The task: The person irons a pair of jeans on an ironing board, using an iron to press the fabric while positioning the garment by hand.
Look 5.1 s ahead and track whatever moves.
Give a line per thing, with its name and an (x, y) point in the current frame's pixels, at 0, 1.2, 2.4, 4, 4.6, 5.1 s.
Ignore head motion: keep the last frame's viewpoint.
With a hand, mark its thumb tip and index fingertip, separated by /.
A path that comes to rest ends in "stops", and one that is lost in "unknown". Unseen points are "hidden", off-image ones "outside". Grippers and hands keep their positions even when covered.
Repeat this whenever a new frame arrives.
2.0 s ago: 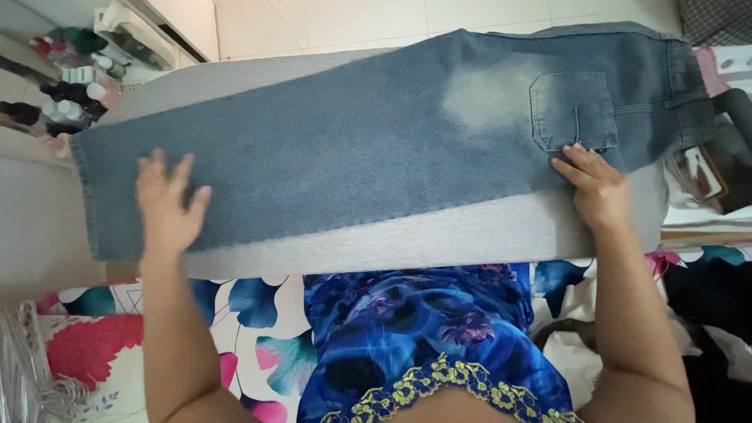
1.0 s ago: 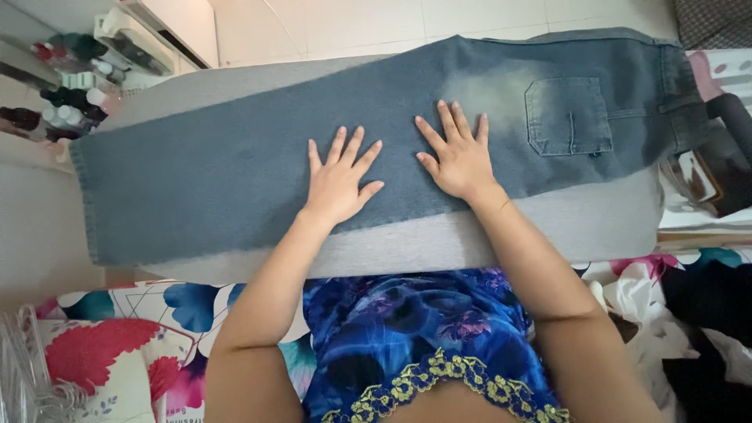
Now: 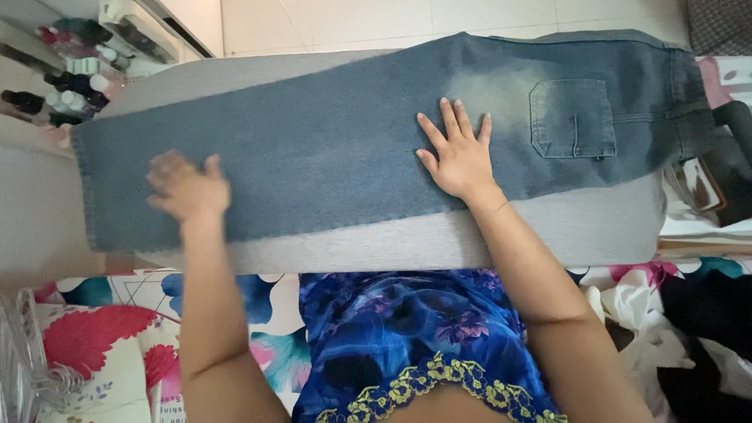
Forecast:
black and silver clothes iron: (717, 174) (717, 174) (717, 174) (673, 79) (441, 131) (427, 108)
left hand: (211, 158)/(170, 155) (145, 156)/(117, 134) (362, 193)/(357, 153) (426, 257)/(442, 229) (347, 154)/(347, 136) (260, 128)/(251, 108)
right hand: (418, 150)/(419, 117) (418, 148)/(421, 114) (480, 156)/(495, 122) (701, 76)/(733, 51) (407, 114)/(443, 108) (423, 58)/(434, 84)

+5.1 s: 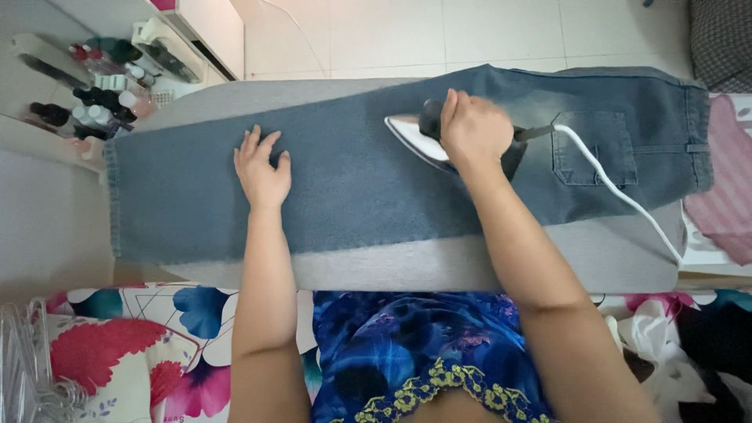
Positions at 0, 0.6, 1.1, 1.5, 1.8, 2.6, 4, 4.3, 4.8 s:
black and silver clothes iron: (452, 141) (450, 121) (450, 126) (447, 103) (449, 98) (453, 180) (408, 206) (387, 211) (363, 213)
right hand: (449, 95)/(458, 118) (451, 68)/(456, 99) (449, 75)/(457, 104) (449, 46)/(455, 77) (450, 39)/(455, 72) (441, 150)/(452, 165) (390, 182)/(402, 196) (367, 191)/(381, 202) (338, 191)/(350, 200)

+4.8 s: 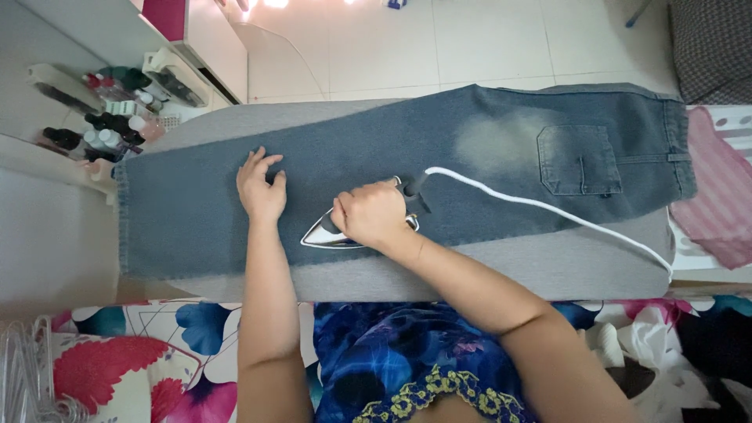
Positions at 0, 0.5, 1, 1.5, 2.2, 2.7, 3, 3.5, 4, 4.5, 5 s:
black and silver clothes iron: (362, 221) (358, 195) (348, 158) (344, 135) (357, 125) (371, 152) (377, 180) (419, 214) (483, 202) (451, 207) (446, 201)
left hand: (280, 171)/(280, 157) (277, 166)/(279, 155) (270, 161)/(274, 152) (274, 160)/(275, 152) (278, 161)/(278, 152) (279, 162)/(279, 154) (280, 164)/(280, 155) (281, 166)/(280, 156) (288, 171)/(284, 155) (366, 195)/(371, 166) (365, 193)/(373, 172)
right hand: (338, 201)/(350, 210) (333, 176)/(345, 183) (328, 132)/(341, 141) (329, 102)/(339, 116) (333, 98)/(350, 107) (344, 133)/(369, 142) (359, 161)/(379, 173) (408, 191)/(420, 204) (481, 177)/(491, 190) (450, 182)/(460, 201) (451, 174)/(456, 196)

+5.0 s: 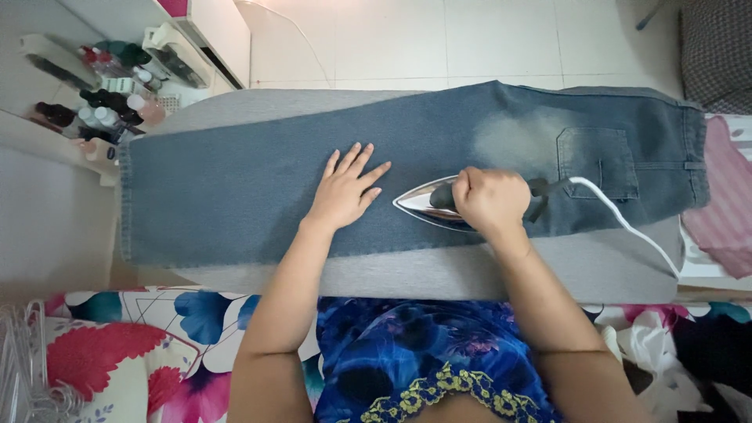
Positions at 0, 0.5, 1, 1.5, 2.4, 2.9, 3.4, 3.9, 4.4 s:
black and silver clothes iron: (464, 201) (452, 156) (450, 127) (453, 184) (446, 129) (465, 141) (491, 172) (498, 207) (490, 166)
left hand: (380, 189)/(388, 168) (297, 160)/(297, 142) (307, 157)/(298, 137) (306, 161)/(297, 140) (306, 161)/(297, 140) (306, 157)/(299, 139) (305, 160)/(297, 141) stops
right hand: (471, 174)/(475, 197) (454, 120)/(460, 143) (451, 89)/(458, 113) (447, 156)/(456, 170) (443, 94)/(451, 113) (461, 109)/(478, 124) (485, 138)/(504, 160) (499, 180)/(510, 200) (492, 130)/(499, 153)

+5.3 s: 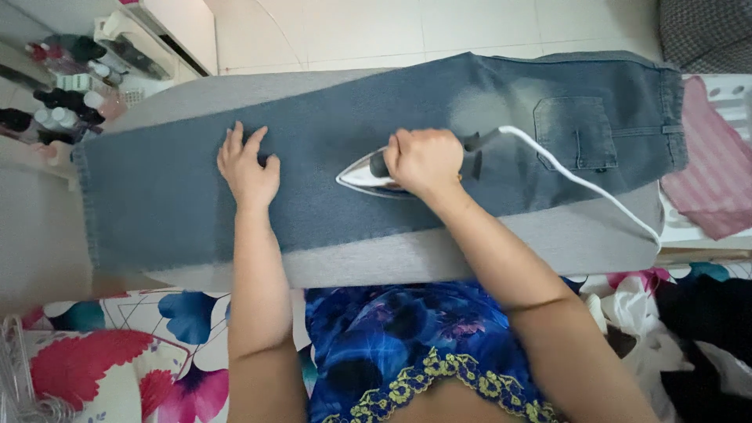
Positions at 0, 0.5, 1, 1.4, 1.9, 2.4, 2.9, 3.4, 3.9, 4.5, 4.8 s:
black and silver clothes iron: (403, 168) (381, 126) (371, 193) (346, 151) (329, 122) (326, 138) (295, 102) (308, 135) (334, 212) (318, 181) (377, 199)
left hand: (270, 156)/(263, 130) (269, 150)/(266, 128) (271, 155)/(265, 134) (266, 152)/(262, 129) (239, 139)/(243, 126) (205, 231)/(184, 216) (206, 233)/(191, 220) (200, 241)/(191, 229) (198, 242)/(189, 232) (196, 239)/(191, 232) (203, 242)/(195, 234)
right hand: (395, 141)/(405, 154) (371, 86)/(384, 111) (351, 176)/(368, 183) (329, 120)/(343, 131) (311, 85)/(330, 111) (307, 108)/(322, 120) (267, 59)/(288, 82) (274, 106)/(301, 119) (315, 194)/(332, 203) (291, 160)/(312, 168) (360, 184)/(381, 192)

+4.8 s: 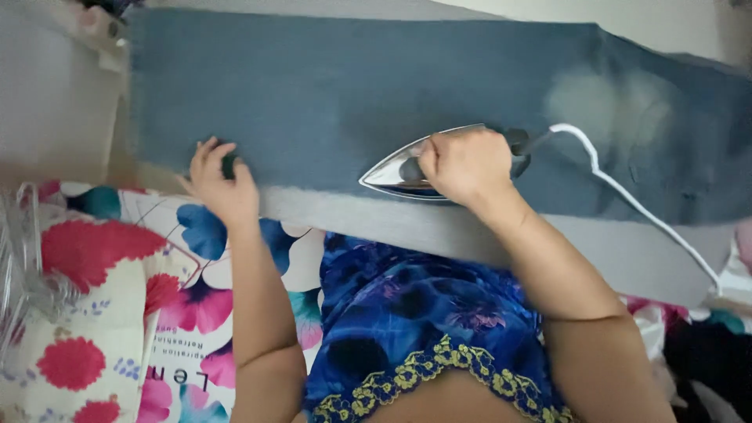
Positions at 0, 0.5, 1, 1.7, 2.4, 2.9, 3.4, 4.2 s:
black and silver clothes iron: (441, 166) (561, 173) (568, 179) (649, 209) (672, 179) (663, 174) (679, 163) (673, 159)
left hand: (240, 161)/(235, 151) (235, 173)/(232, 156) (228, 163)/(221, 147) stops
right hand: (429, 144)/(445, 159) (572, 144)/(574, 161) (580, 151)/(583, 178) (671, 190)/(673, 218) (724, 146)/(706, 174) (700, 147)/(688, 177) (741, 131)/(711, 165) (727, 122)/(703, 156)

